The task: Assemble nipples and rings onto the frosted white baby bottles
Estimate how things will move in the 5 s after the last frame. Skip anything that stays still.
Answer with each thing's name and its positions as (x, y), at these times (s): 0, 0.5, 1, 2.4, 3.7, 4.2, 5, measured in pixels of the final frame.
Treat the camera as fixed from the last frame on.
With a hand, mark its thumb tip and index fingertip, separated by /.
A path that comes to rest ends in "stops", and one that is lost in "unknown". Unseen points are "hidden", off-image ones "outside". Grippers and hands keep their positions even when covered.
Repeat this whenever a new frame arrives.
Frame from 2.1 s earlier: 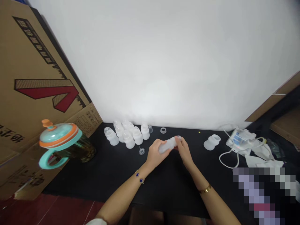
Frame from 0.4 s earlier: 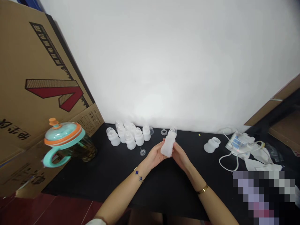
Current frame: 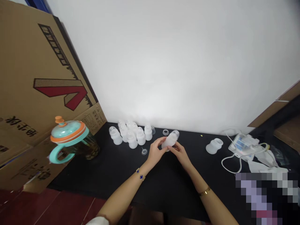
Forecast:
frosted white baby bottle with clear cap: (171, 140) (161, 144) (150, 140) (148, 143) stops
clear dome bottle cap: (153, 130) (153, 130) (153, 130) (164, 134) (169, 141) stops
clear silicone nipple: (144, 151) (144, 151) (144, 151) (144, 151) (170, 154) (170, 159) (168, 155)
frosted white screw ring: (165, 132) (165, 132) (165, 132) (165, 132) (165, 132) (165, 132) (175, 134)
left hand: (169, 146)/(168, 138) (178, 164)/(181, 164) (178, 162)/(179, 164) (180, 164)/(176, 165) (182, 169)/(178, 170) (172, 152)/(172, 149) (173, 158)/(171, 156)
right hand: (170, 146)/(168, 140) (162, 147)/(163, 147) (148, 145)/(151, 142) (164, 135)/(164, 129) (171, 159)/(171, 162) (177, 140)/(176, 143) (174, 136)/(174, 132)

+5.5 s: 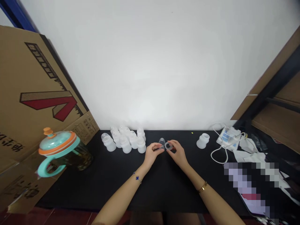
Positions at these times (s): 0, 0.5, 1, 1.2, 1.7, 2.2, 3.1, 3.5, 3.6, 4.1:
left hand: (165, 150)/(162, 146) (163, 147)/(162, 145) (163, 145)/(163, 144) (162, 145)/(163, 145) (161, 145)/(161, 144) (163, 147)/(162, 146) (166, 148)/(166, 145) stops
right hand: (168, 149)/(167, 142) (172, 144)/(169, 143) (175, 140)/(170, 144) (174, 141)/(170, 144) (170, 145)/(168, 145) (173, 143)/(170, 143) (172, 143)/(168, 145) stops

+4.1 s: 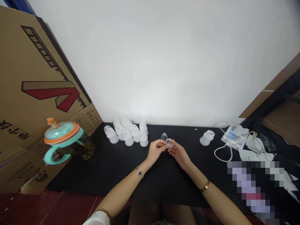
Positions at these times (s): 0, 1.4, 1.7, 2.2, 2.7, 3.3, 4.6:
right hand: (172, 140)/(169, 142) (171, 142)/(168, 144) (171, 142)/(168, 143) (171, 142)/(168, 144) (171, 144)/(170, 143) (172, 141)/(169, 141) (167, 147)/(166, 147)

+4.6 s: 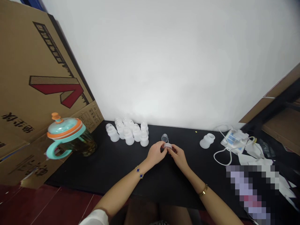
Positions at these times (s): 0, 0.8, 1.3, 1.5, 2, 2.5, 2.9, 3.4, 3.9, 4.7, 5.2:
left hand: (166, 148)/(167, 147) (166, 148)/(165, 149) (166, 148)/(165, 149) (166, 148)/(164, 150) (167, 149)/(164, 150) stops

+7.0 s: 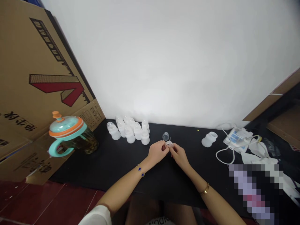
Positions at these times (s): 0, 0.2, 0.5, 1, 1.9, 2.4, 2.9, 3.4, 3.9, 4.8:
left hand: (167, 146)/(164, 150) (166, 146)/(164, 150) (165, 146)/(164, 148) (166, 146)/(166, 147) (166, 147)/(164, 150) (166, 147)/(165, 150) (167, 143)/(168, 147) (168, 143)/(170, 146) (169, 144)/(170, 142) (169, 144)/(171, 145)
right hand: (169, 146)/(169, 150) (168, 146)/(166, 146) (169, 146)/(167, 144) (170, 146)/(168, 145) (169, 147)/(169, 148) (170, 147)/(169, 148) (169, 145)/(168, 144) (170, 145)/(169, 142) (171, 144)/(169, 143) (170, 144)/(168, 146)

